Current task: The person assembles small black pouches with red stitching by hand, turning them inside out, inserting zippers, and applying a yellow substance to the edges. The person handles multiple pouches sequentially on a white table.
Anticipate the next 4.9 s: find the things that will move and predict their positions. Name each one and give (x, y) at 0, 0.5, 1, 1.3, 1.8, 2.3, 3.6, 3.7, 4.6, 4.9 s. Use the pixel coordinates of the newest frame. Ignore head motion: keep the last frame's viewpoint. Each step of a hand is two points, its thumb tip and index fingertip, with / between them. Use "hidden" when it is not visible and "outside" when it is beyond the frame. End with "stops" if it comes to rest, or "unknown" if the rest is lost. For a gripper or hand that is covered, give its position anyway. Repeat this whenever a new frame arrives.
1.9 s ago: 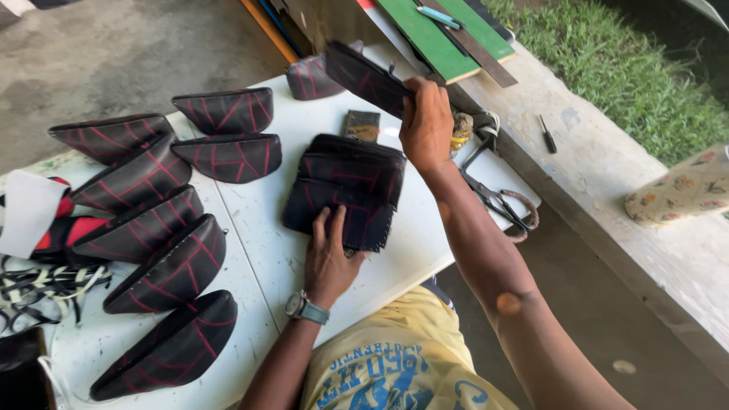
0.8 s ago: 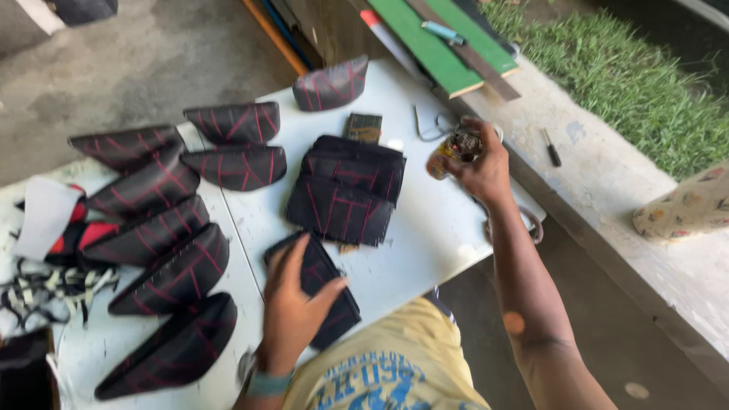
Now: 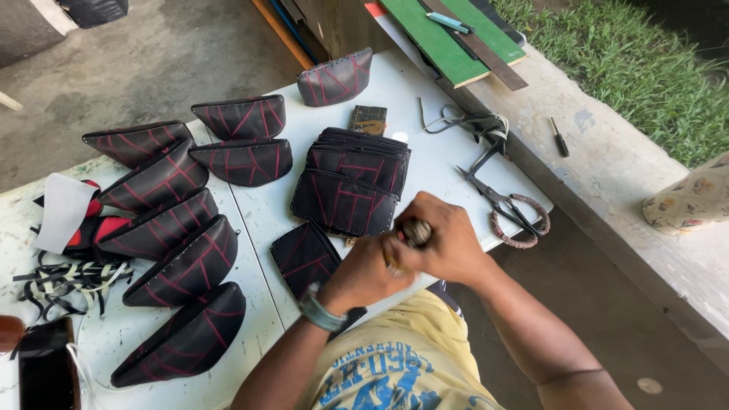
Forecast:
black pouch with red stitching: (313, 271) (313, 271) (313, 271) (313, 271) (313, 271) (310, 278) (388, 216) (419, 209) (437, 225) (431, 221)
small glue bottle with yellow label: (406, 243) (397, 251) (393, 227) (396, 229) (422, 93) (419, 115) stops
left hand: (415, 278)/(408, 260) (399, 282)/(421, 252) (408, 258)/(404, 245) (411, 257)/(401, 220) (314, 249)/(270, 212) (290, 248)/(271, 233) (372, 196)/(359, 147) (376, 237)/(386, 163) (431, 268)/(414, 178) (425, 248)/(416, 189)
right hand: (388, 255)/(397, 231) (412, 221)/(395, 228) (395, 209)/(384, 203) (389, 222)/(389, 194) (412, 103)/(438, 58) (409, 107)/(450, 60) (397, 231)/(397, 194) (424, 221)/(414, 185) (450, 240)/(451, 192) (440, 244)/(444, 186)

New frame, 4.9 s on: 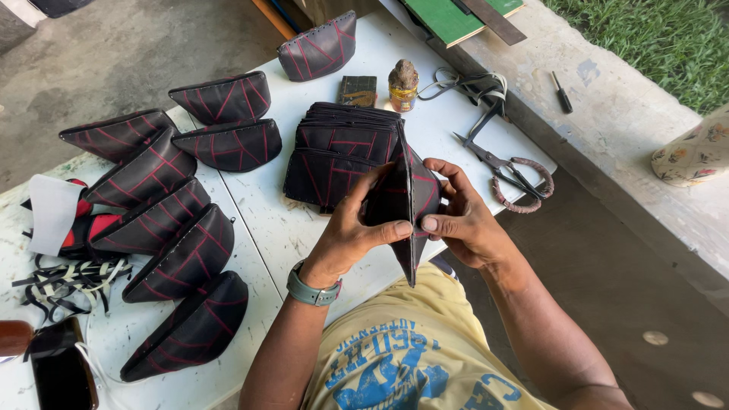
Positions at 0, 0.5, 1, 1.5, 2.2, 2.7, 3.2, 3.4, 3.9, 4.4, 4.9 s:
black pouch with red stitching: (404, 205) (406, 214) (413, 239) (403, 239) (364, 269) (356, 291) (362, 288) (363, 296) (357, 296) (375, 289) (370, 292)
left hand: (406, 231)/(396, 169) (409, 216)/(388, 167) (409, 239)/(389, 181) (391, 212)/(385, 187) (368, 245)/(358, 190) (352, 246)/(347, 207) (367, 245)/(352, 199) (365, 248)/(356, 213) (354, 233)/(350, 208) (361, 235)/(360, 207) (360, 235)/(359, 216)
right hand: (424, 225)/(427, 163) (412, 238)/(418, 166) (416, 238)/(415, 187) (413, 218)/(416, 179) (374, 245)/(376, 201) (375, 246)/(363, 223) (375, 247)/(370, 205) (371, 247)/(365, 217) (367, 234)/(366, 216) (383, 232)/(374, 209) (384, 229)/(380, 225)

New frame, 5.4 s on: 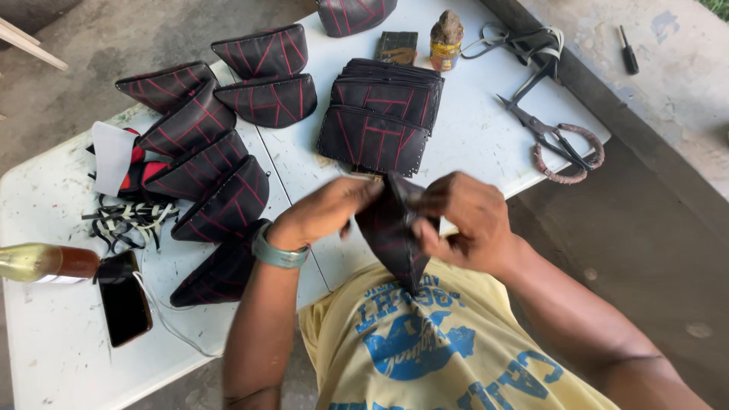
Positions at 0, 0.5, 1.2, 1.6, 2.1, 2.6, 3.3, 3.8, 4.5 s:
black pouch with red stitching: (395, 228) (411, 255) (415, 242) (422, 212) (426, 207) (443, 199) (446, 202) (448, 211) (407, 219)
left hand: (380, 180)/(390, 191) (409, 246)/(419, 244) (406, 252)/(403, 249) (412, 230)/(393, 228) (378, 201)/(405, 195) (412, 203)/(402, 174) (443, 186)/(438, 158) (444, 176)/(448, 170) (397, 216)/(401, 186)
right hand: (417, 220)/(418, 203) (422, 247)/(418, 239) (436, 247)/(448, 249) (434, 237)/(434, 222) (498, 172)/(499, 143) (451, 229)/(454, 167) (462, 195)/(459, 173) (465, 182)/(460, 191) (426, 236)/(438, 157)

